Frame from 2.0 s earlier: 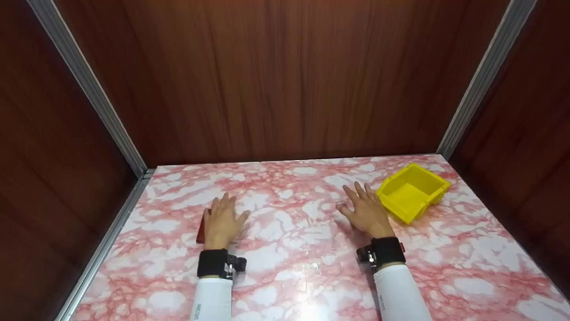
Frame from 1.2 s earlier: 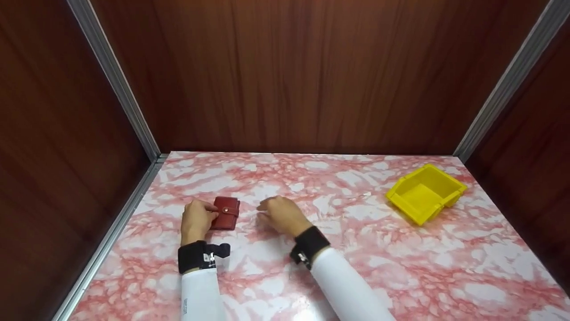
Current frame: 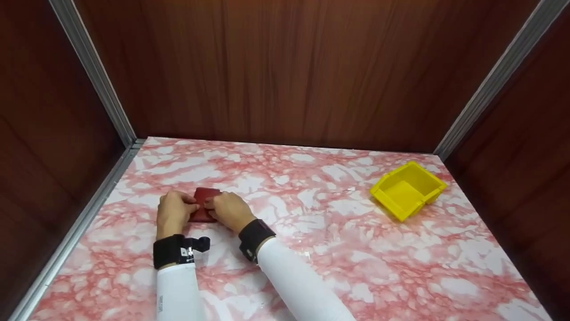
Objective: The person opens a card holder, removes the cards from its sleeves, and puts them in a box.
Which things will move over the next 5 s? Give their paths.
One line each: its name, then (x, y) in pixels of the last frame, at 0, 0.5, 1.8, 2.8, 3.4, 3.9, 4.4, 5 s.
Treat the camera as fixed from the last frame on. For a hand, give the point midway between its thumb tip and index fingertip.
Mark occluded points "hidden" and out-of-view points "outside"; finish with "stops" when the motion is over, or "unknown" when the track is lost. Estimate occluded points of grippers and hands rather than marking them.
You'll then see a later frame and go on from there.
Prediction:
red leather card holder: (203, 204) (203, 204) (208, 205) (228, 206) (236, 206) (246, 207) (268, 214) (290, 222)
left hand: (202, 201) (200, 199) (205, 201) (226, 201) (234, 202) (245, 204) (265, 211) (285, 217)
right hand: (212, 208) (212, 207) (218, 208) (237, 208) (244, 208) (255, 210) (277, 217) (299, 224)

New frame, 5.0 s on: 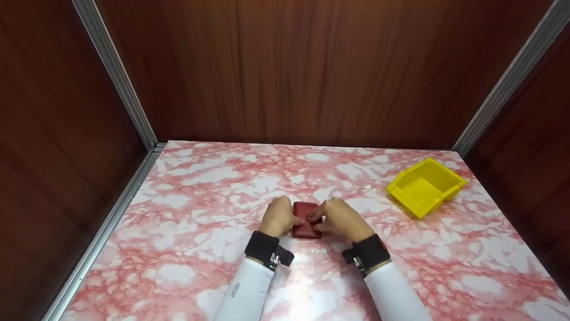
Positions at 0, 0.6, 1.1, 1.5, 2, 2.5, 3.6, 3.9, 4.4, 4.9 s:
right hand: (316, 221) (321, 225) (322, 224) (322, 223) (326, 209) (321, 216) stops

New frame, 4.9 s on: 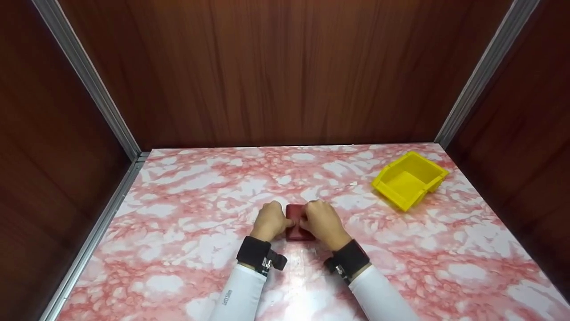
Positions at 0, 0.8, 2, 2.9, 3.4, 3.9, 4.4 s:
red leather card holder: (298, 223) (299, 222) (300, 222) (300, 222) (300, 222) (305, 223) (297, 207)
left hand: (294, 219) (294, 220) (294, 221) (294, 221) (294, 221) (303, 212) (310, 214)
right hand: (310, 218) (310, 217) (323, 210) (324, 219) stops

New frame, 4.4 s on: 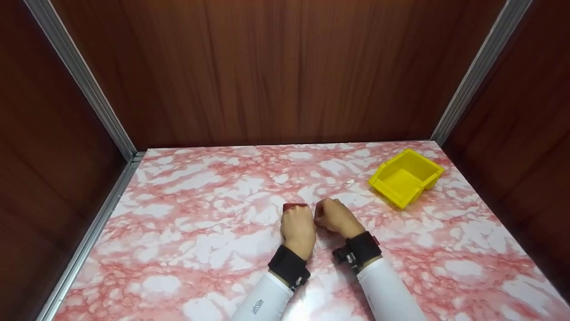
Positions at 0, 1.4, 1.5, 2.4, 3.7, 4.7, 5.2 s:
red leather card holder: (295, 206) (304, 225) (302, 225) (283, 223) stops
left hand: (308, 212) (307, 212) (303, 210) (263, 212) (260, 212) (268, 204) (283, 209)
right hand: (322, 217) (319, 218) (319, 219) (320, 218) (320, 218) (318, 210) (308, 213)

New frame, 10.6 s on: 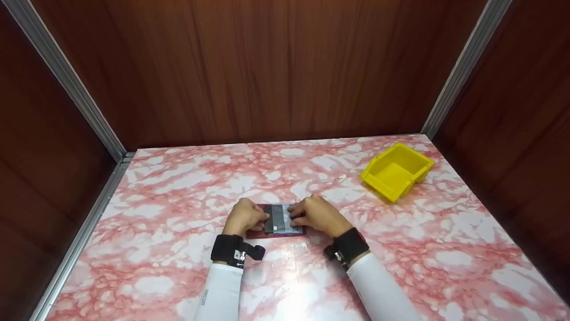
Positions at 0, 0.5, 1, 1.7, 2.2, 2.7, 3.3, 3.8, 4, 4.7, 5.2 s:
black chip card: (274, 218) (274, 218) (274, 218) (272, 219) (269, 218) (264, 218) (261, 215) (268, 210) (271, 208) (276, 206) (281, 203)
left hand: (272, 213) (272, 212) (272, 213) (271, 213) (268, 213) (262, 213) (259, 210) (266, 205) (270, 203) (275, 201) (279, 199)
right hand: (293, 217) (293, 218) (290, 222) (290, 222) (290, 221) (290, 221) (290, 221) (291, 221) (292, 220) (293, 207) (294, 203)

